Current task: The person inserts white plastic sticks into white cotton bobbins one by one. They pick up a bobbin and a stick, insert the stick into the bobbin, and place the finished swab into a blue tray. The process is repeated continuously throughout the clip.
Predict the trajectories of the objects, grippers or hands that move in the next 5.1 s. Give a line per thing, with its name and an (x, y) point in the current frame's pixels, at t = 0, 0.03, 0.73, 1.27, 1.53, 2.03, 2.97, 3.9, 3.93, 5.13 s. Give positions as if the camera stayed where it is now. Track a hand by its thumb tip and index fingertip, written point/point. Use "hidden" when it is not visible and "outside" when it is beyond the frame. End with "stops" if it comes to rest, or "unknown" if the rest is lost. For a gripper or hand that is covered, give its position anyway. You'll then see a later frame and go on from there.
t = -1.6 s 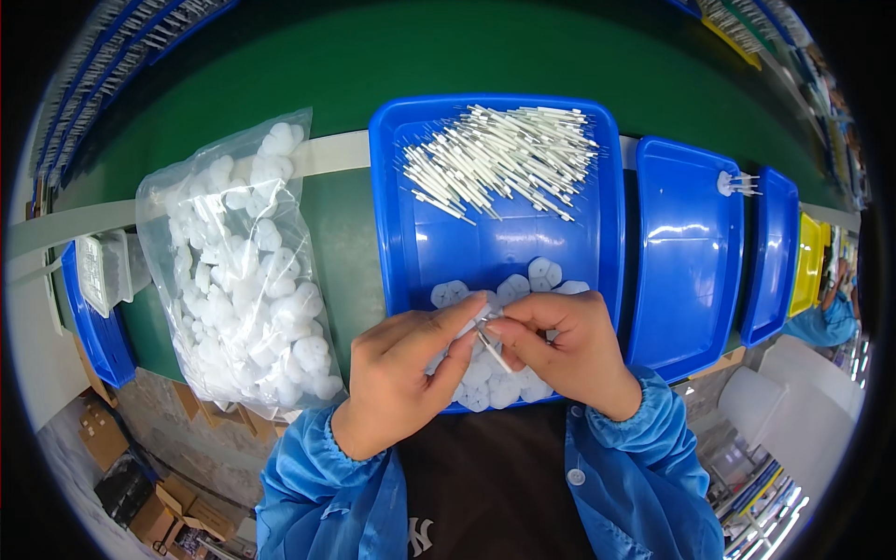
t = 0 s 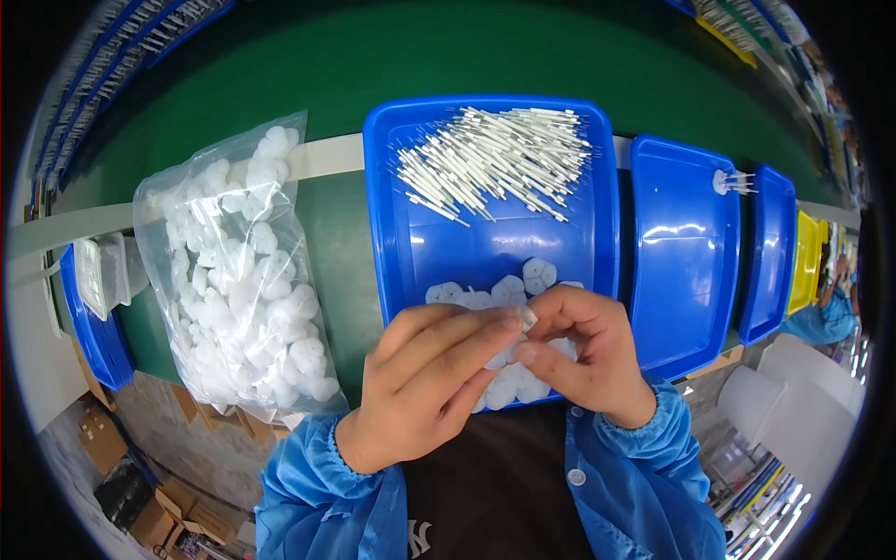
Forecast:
white plastic bobbin: hidden hidden (461, 315) (486, 311) (471, 302) (476, 301) (481, 299) hidden hidden hidden
thin white plastic stick: hidden hidden (454, 382) (494, 377) (481, 364) (486, 348) hidden hidden hidden hidden
thin white plastic stick: hidden hidden (485, 377) (526, 369) (504, 356) (496, 344) hidden hidden hidden hidden
thin white plastic stick: hidden hidden (572, 223) (519, 319) (526, 329) (516, 321) hidden hidden hidden hidden
left hand: (486, 367)/(505, 323) (489, 369)/(507, 328) (444, 345)/(468, 291) (481, 337)/(494, 278) (465, 331)/(472, 270) (455, 325)/(478, 283) (459, 329)/(485, 289) (500, 358)/(516, 308) (499, 358)/(517, 310) (512, 356)/(537, 295)
right hand: (513, 354)/(516, 327) (515, 359)/(518, 332) (573, 261)/(579, 232) (520, 329)/(532, 309) (517, 336)/(527, 317) (510, 337)/(520, 315) (498, 316)/(513, 311) (513, 357)/(525, 308) (514, 356)/(525, 307) (545, 328)/(550, 308)

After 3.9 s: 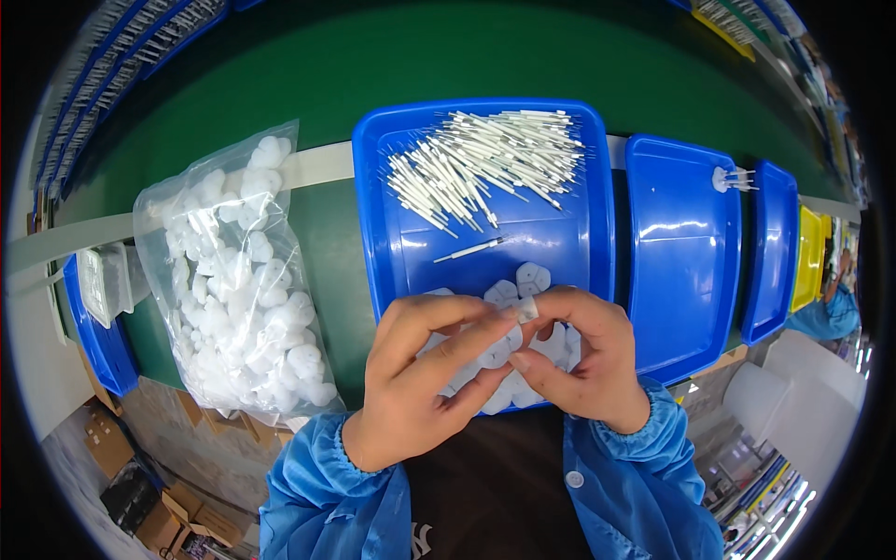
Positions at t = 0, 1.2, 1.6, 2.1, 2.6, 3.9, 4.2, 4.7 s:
white plastic bobbin: hidden hidden (543, 242) (532, 246) (710, 181) stops
thin white plastic stick: (469, 249) (469, 249) hidden hidden hidden (503, 327) (529, 325) (530, 327)
left hand: (493, 365)/(507, 318) (505, 363)/(527, 303) (515, 267)/(553, 197) (513, 238)/(527, 223) (502, 291)/(522, 260) (454, 344)/(470, 316) (475, 327)/(480, 269) (465, 326)/(474, 278)
right hand: (507, 363)/(516, 315) (538, 335)/(542, 315) (559, 258)/(567, 242) (543, 251)/(550, 240) (699, 207)/(708, 206) (511, 344)/(522, 319) (522, 330)/(532, 311) (520, 331)/(530, 312)

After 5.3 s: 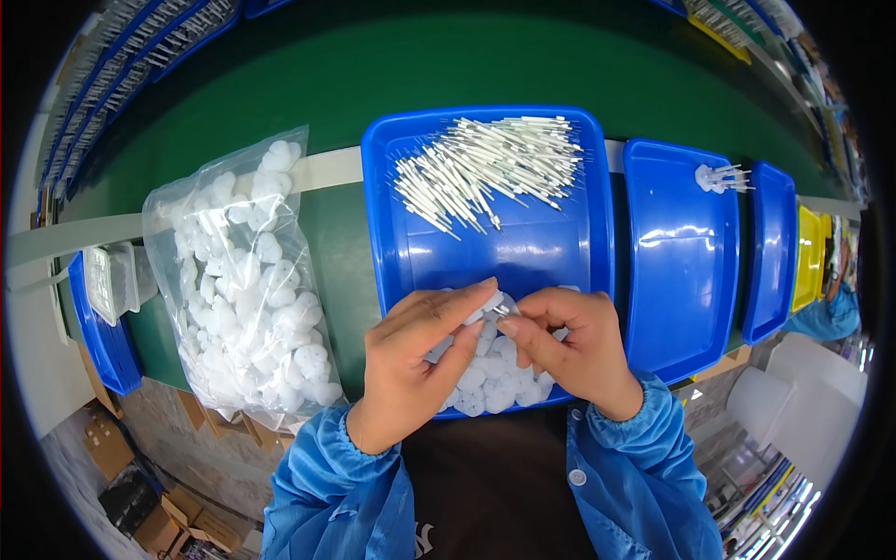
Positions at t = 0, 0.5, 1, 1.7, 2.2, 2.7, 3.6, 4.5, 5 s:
white plastic bobbin: (483, 307) (472, 309) (487, 324) hidden hidden (446, 322) (468, 296) (471, 312) (478, 320)
thin white plastic stick: (510, 314) (493, 308) (526, 331) (496, 290) (476, 294) (445, 380) (498, 327) (489, 337) hidden
thin white plastic stick: hidden hidden hidden hidden hidden (515, 220) (512, 311) (491, 318) (519, 327)
left hand: (468, 325)/(486, 283) (465, 327)/(477, 284) (500, 349)/(490, 294) (488, 349)/(514, 320) (477, 358)/(504, 320) (448, 342)/(445, 292) (463, 318)/(473, 275) (461, 336)/(474, 297) (483, 343)/(484, 287)
right hand: (501, 331)/(508, 328) (495, 317)/(508, 310) (508, 336)/(517, 313) (512, 352)/(512, 311) (500, 352)/(509, 312) (518, 247)/(518, 208) (511, 324)/(517, 310) (492, 325)/(503, 321) (503, 331)/(512, 307)

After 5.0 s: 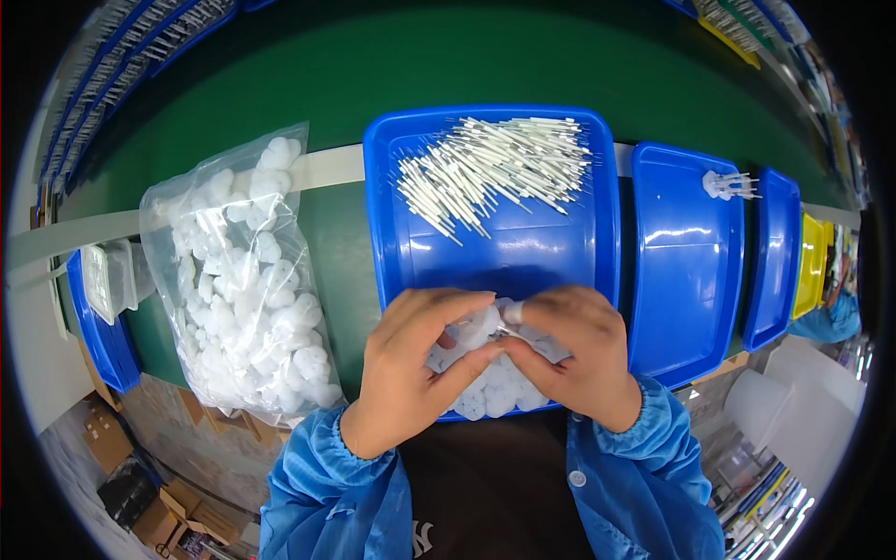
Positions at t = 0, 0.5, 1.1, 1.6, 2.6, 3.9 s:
thin white plastic stick: hidden hidden hidden (449, 396) (490, 395) (503, 394)
thin white plastic stick: (521, 333) hidden hidden (468, 392) hidden (522, 394)
thin white plastic stick: hidden hidden hidden (553, 234) (518, 337) (545, 355)
left hand: (484, 347)/(487, 292) (487, 356)/(521, 323) (507, 374)/(530, 345) (456, 357)/(469, 307) (468, 350)/(505, 319) (477, 359)/(491, 303)
right hand: (504, 336)/(514, 313) (508, 363)/(513, 316) (531, 327)/(533, 319) (539, 242)/(551, 215) (519, 342)/(535, 330) (518, 360)/(537, 343)

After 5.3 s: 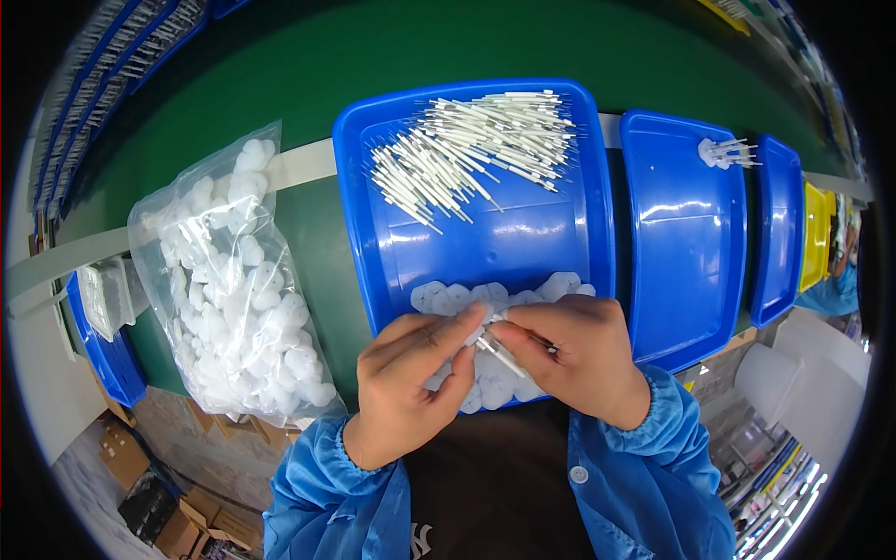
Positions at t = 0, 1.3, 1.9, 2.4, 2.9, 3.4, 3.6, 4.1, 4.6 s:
white plastic bobbin: (479, 323) (526, 282) (520, 247) (689, 152) stops
white plastic bobbin: hidden hidden hidden hidden (469, 308) (459, 295) (458, 290) (448, 288) (456, 293)
thin white plastic stick: (504, 360) (521, 237) hidden hidden hidden hidden hidden hidden hidden
thin white plastic stick: (512, 357) (534, 237) hidden hidden hidden hidden hidden hidden hidden
thin white plastic stick: (505, 323) (543, 232) hidden hidden hidden hidden hidden hidden hidden
thin white plastic stick: hidden hidden hidden hidden hidden (503, 314) (508, 313) (509, 311) (480, 290)
left hand: (467, 351)/(480, 302) (479, 309)/(508, 239) (489, 247)/(517, 206) (444, 307)/(455, 266) (460, 318)/(472, 297) (446, 311)/(455, 273) (452, 308)/(457, 267) (449, 309)/(452, 262) (451, 316)/(455, 270)
right hand: (498, 336)/(506, 322) (540, 297)/(543, 274) (544, 251)/(545, 238) (689, 197)/(700, 191) (505, 201)/(504, 195) (512, 329)/(513, 305) (512, 328)/(508, 301) (489, 314)/(496, 296) (486, 302)/(495, 289)

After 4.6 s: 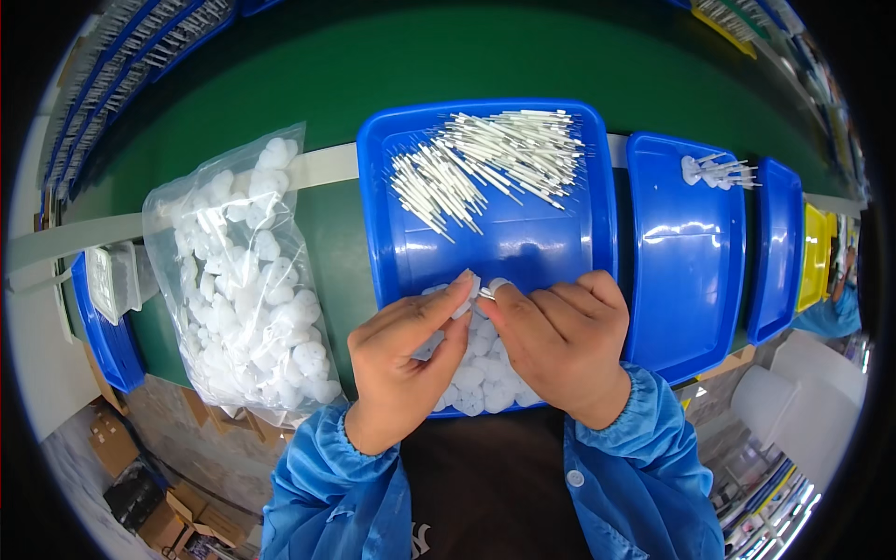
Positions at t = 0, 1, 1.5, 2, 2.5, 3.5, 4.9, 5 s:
white plastic bobbin: (466, 297) hidden hidden (465, 336) (468, 311) (474, 305) hidden hidden
thin white plastic stick: (489, 295) (477, 290) (471, 288) (480, 385) (489, 358) (497, 338) hidden hidden
left hand: (460, 319)/(467, 275) (492, 348)/(506, 311) (489, 351)/(511, 311) (471, 356)/(471, 312) (458, 328)/(471, 280) (460, 325)/(478, 284) (495, 365)/(515, 319) (482, 362)/(494, 321)
right hand: (494, 307)/(504, 294) (495, 340)/(512, 292) (508, 341)/(514, 304) (515, 195)/(513, 183) (520, 331)/(517, 314) (492, 319)/(505, 313) (525, 343)/(531, 315) (538, 279)/(540, 249)

